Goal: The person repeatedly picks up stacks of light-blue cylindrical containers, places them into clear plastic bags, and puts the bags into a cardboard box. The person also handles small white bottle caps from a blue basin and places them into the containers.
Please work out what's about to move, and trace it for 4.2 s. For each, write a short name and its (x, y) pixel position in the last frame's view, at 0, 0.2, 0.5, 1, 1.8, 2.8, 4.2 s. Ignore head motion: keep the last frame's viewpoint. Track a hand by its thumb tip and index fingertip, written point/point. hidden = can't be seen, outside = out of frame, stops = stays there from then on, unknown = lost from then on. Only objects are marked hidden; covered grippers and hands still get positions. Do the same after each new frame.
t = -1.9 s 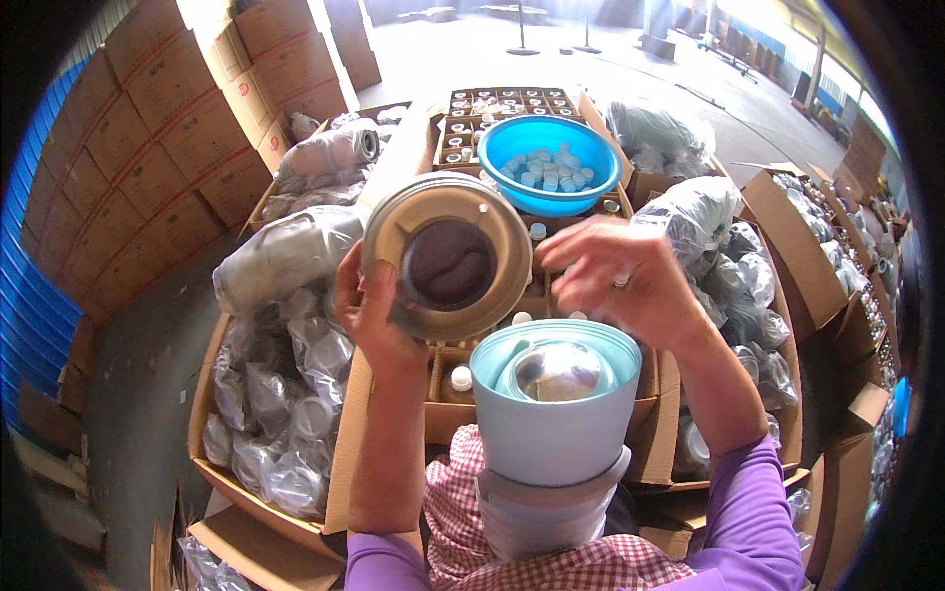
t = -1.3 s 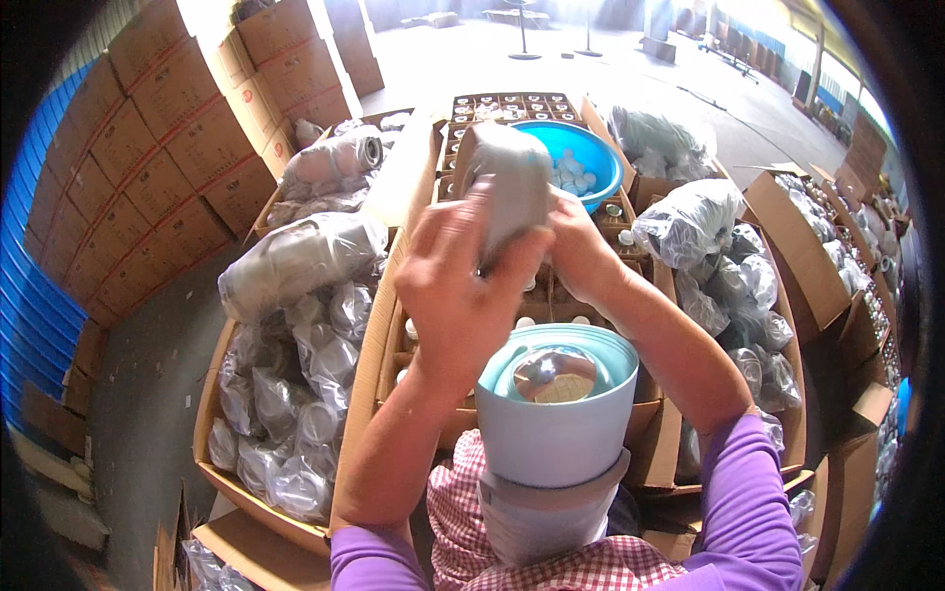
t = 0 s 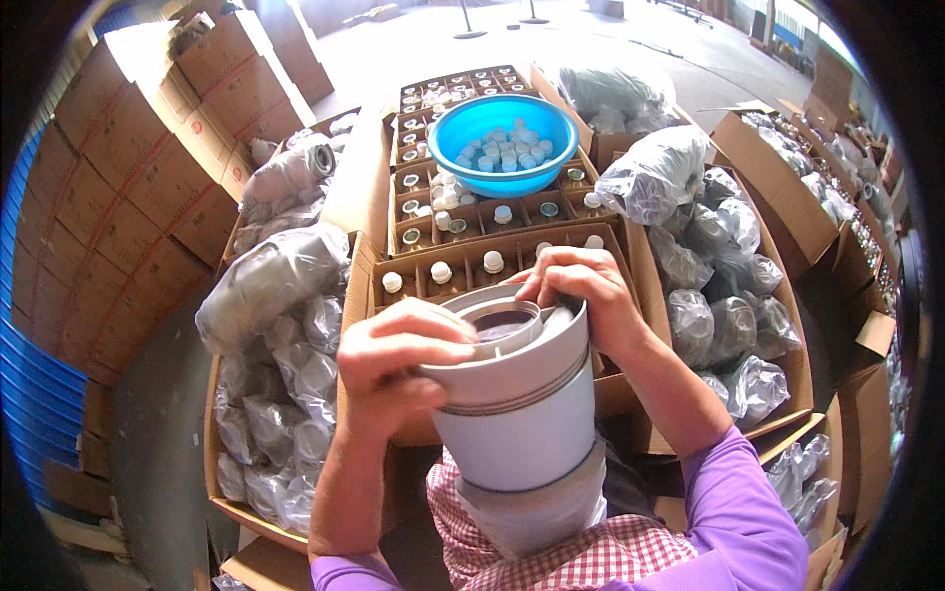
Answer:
grey screw-on thermos base: (502, 337) (523, 326) (500, 339) (512, 344) (524, 342) (517, 344) (533, 334)
left hand: (457, 392)/(468, 349) (521, 364)/(511, 323) (472, 374)/(485, 345) (466, 383)/(495, 331) (478, 313)/(487, 336) (473, 317)/(490, 341) (542, 354)/(530, 339)
right hand: (552, 276)/(538, 300) (562, 219)/(530, 246) (536, 243)/(514, 290) (524, 308)/(531, 326) (545, 287)/(542, 315) (541, 311)/(532, 334) (553, 257)/(533, 309)

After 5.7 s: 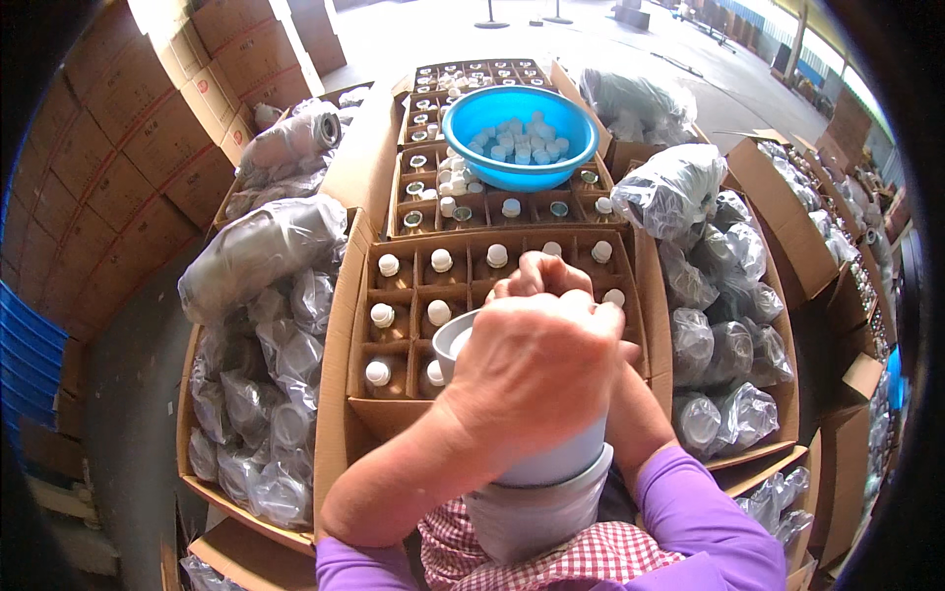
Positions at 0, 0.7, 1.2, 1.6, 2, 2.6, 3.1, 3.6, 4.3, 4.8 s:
light-blue thermos shell: (543, 473) (528, 445) (550, 495) (583, 479) (585, 559) (619, 490) (542, 534) (496, 486) (829, 382) (767, 395)
grey screw-on thermos base: (470, 343) (516, 351) (553, 446) (619, 416) outside (651, 377) (475, 476) (604, 490) (882, 397) (793, 381)
clear plastic bag: (537, 523) (544, 521) (561, 554) (569, 551) (623, 562) (596, 572) (534, 535) (499, 487) (835, 382) (773, 392)
left hand: (606, 356)/(581, 342) (471, 365)/(473, 346) (509, 374)/(533, 388) (522, 401)/(539, 395) (533, 424)/(542, 400) (486, 543)/(515, 493) (382, 434)/(386, 447) (375, 441)/(383, 434) (467, 420)/(472, 430) (456, 432)/(458, 442)
right hand: (556, 250)/(533, 287) (541, 294)/(530, 321) (562, 430)/(565, 384) (619, 424)/(620, 394) outside/(556, 589) (722, 394)/(681, 390) (547, 478)/(525, 460) (584, 537)/(577, 523) (813, 427)/(821, 415) (748, 408)/(748, 413)

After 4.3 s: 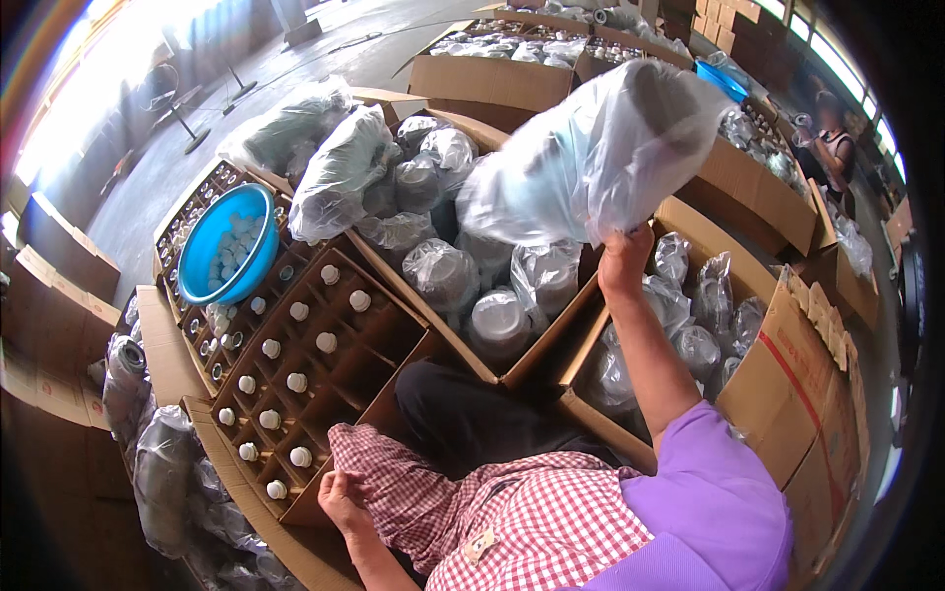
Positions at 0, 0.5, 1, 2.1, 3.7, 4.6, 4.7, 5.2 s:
light-blue thermos shell: (583, 170) (583, 221) (581, 231) (578, 241) stops
grey screw-on thermos base: (664, 115) (597, 189) (593, 200) (586, 230) stops
clear plastic bag: (591, 163) (585, 214) (583, 223) (582, 236) stops
light-blue thermos shell: hidden hidden hidden (547, 221) (390, 425) (299, 501) (294, 498) (275, 517)
grey screw-on thermos base: hidden hidden hidden (550, 212) (328, 342) (245, 465) (240, 463) (226, 487)
clear plastic bag: hidden hidden hidden (548, 216) (407, 463) (297, 548) (290, 544) (321, 539)
left hand: (331, 471)/(341, 475) (342, 483)/(348, 488) (339, 482)/(346, 487) (346, 476)/(352, 480) (439, 511)/(376, 463) (184, 558)/(157, 457) (190, 587)/(145, 483) (199, 559)/(160, 484)
right hand: (596, 221)/(600, 202) (572, 249)/(580, 250) (581, 273)/(583, 267) (530, 256)/(533, 251) (409, 365)/(399, 372) (244, 463)/(224, 448) (239, 424)/(210, 404) (215, 502)/(165, 474)

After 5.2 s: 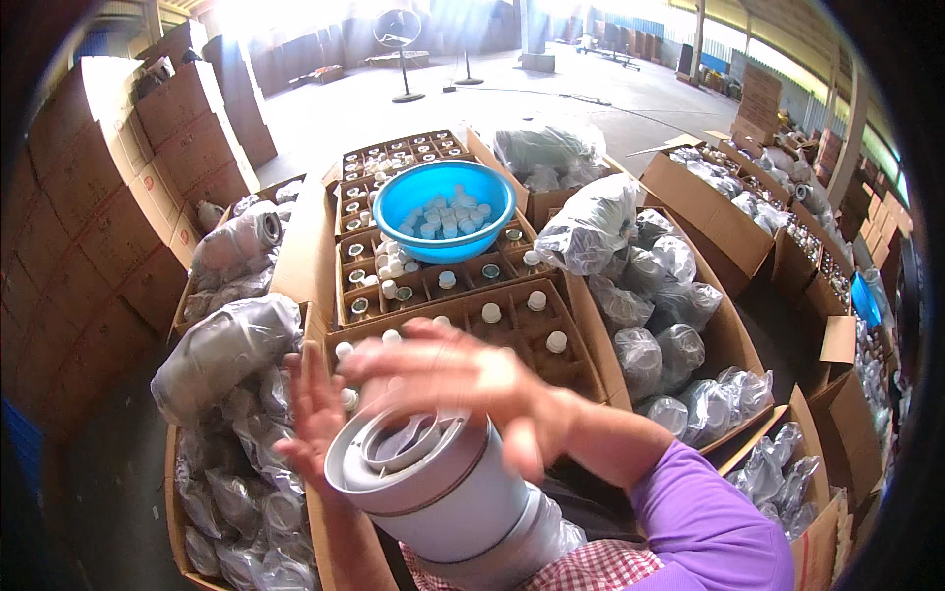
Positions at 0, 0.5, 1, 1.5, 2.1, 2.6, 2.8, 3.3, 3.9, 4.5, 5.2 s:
light-blue thermos shell: (458, 510) (449, 491) (449, 491) (449, 491) (449, 491) (449, 491) (449, 491) (449, 491) (496, 496) (486, 495) (497, 499)
grey screw-on thermos base: (406, 446) (369, 410) (334, 299) (400, 318) (371, 372) (277, 421) (289, 456) (333, 357) (460, 398) (449, 402) (468, 404)
clear plastic bag: (509, 554) (508, 548) (508, 548) (508, 548) (508, 548) (508, 548) (508, 548) (508, 548) (524, 554) (521, 552) (529, 551)
silver glass thermos liner: hidden hidden hidden (503, 350) (473, 304) (426, 328) (452, 411) (474, 439) hidden hidden hidden
left hand: (280, 496)/(290, 382) (360, 472)/(328, 411) (316, 290)/(287, 269) (388, 343)/(363, 289) (405, 379)/(428, 365) (312, 371)/(350, 328) (327, 412)/(368, 357) (294, 401)/(257, 371) (472, 468)/(439, 413) (429, 457)/(428, 423) (387, 403)/(434, 410)
right hand: (535, 490)/(366, 396) (399, 315)/(383, 311) (353, 323)/(344, 228) (489, 359)/(492, 347) (485, 287)/(438, 256) (472, 265)/(432, 185) (509, 413)/(425, 360) (467, 403)/(443, 389) (468, 338)/(475, 362) (487, 312)/(451, 375) (497, 350)/(486, 384)

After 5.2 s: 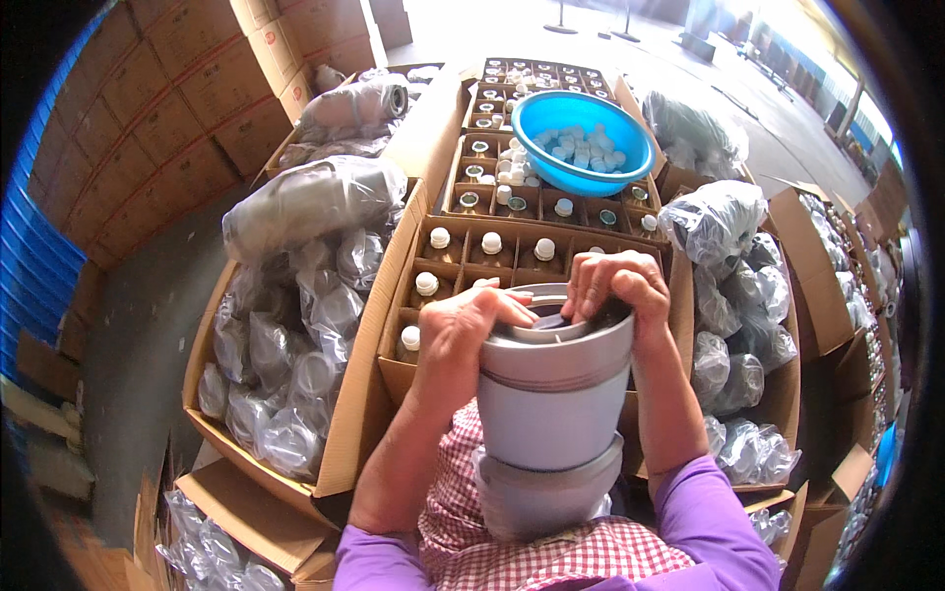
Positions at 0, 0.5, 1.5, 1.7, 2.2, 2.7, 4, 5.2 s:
light-blue thermos shell: (549, 436) (545, 432) (553, 422) (524, 422) (555, 423) (547, 424) (566, 476) (579, 495)
grey screw-on thermos base: (554, 328) (567, 321) (591, 320) (535, 338) (601, 319) (575, 323) (568, 407) (626, 455)
clear plastic bag: (543, 502) (543, 504) (541, 492) (550, 495) (564, 493) (544, 495) (558, 526) (556, 542)
left hand: (487, 293)/(525, 320) (515, 304)/(537, 320) (605, 350)/(570, 325) (469, 339)/(487, 331) (614, 345)/(581, 313) (560, 359)/(552, 329) (558, 338)/(592, 369) (583, 390)/(602, 400)
right hand: (617, 281)/(587, 313) (687, 97)/(697, 163) (598, 242)/(569, 282) (570, 272)/(543, 310) (616, 237)/(582, 264) (608, 255)/(575, 296) (617, 394)/(571, 412) (631, 460)/(628, 434)

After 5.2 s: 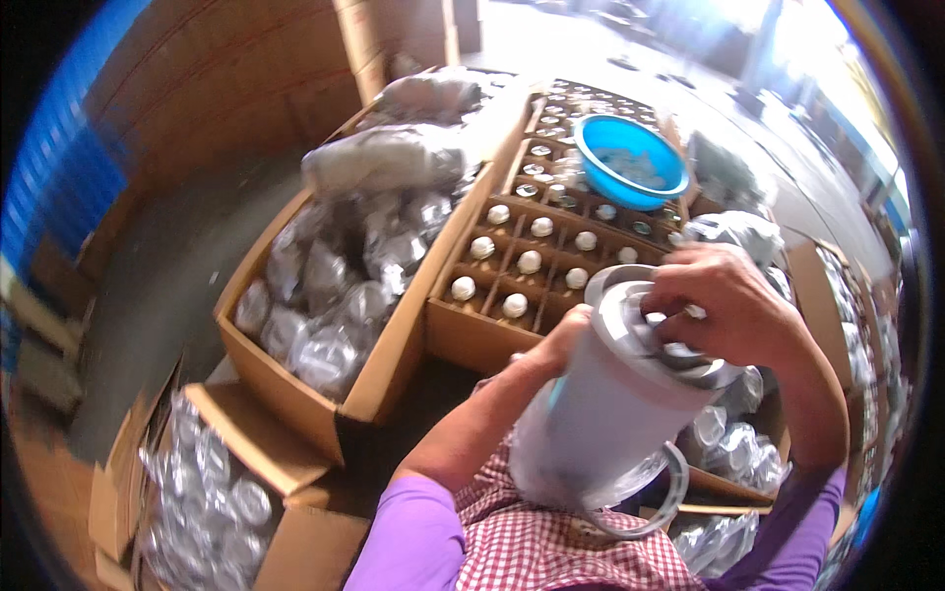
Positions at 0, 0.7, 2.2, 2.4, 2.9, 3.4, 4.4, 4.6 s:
light-blue thermos shell: (605, 421) (613, 408) (563, 370) (571, 372) (665, 383) (785, 428) (761, 420) (761, 420)
grey screw-on thermos base: (661, 328) (655, 320) (662, 351) (668, 354) (763, 414) (827, 432) (773, 417) (773, 417)
clear plastic bag: (576, 476) (578, 468) (574, 373) (584, 373) (666, 383) (794, 431) (766, 419) (766, 419)
left hand: (619, 323)/(632, 338) (577, 349)/(587, 340) (490, 400)/(492, 389) (500, 402)/(501, 384) (509, 355)/(514, 347) (521, 379)/(527, 369) (528, 377)/(528, 371) (530, 382)/(530, 376)
right hand: (665, 334)/(663, 308) (664, 328)/(663, 308) (607, 429)/(597, 423) (630, 421)/(618, 413) (708, 435)/(717, 418) (799, 452)/(804, 453) (713, 402)/(711, 403) (689, 406)/(689, 412)

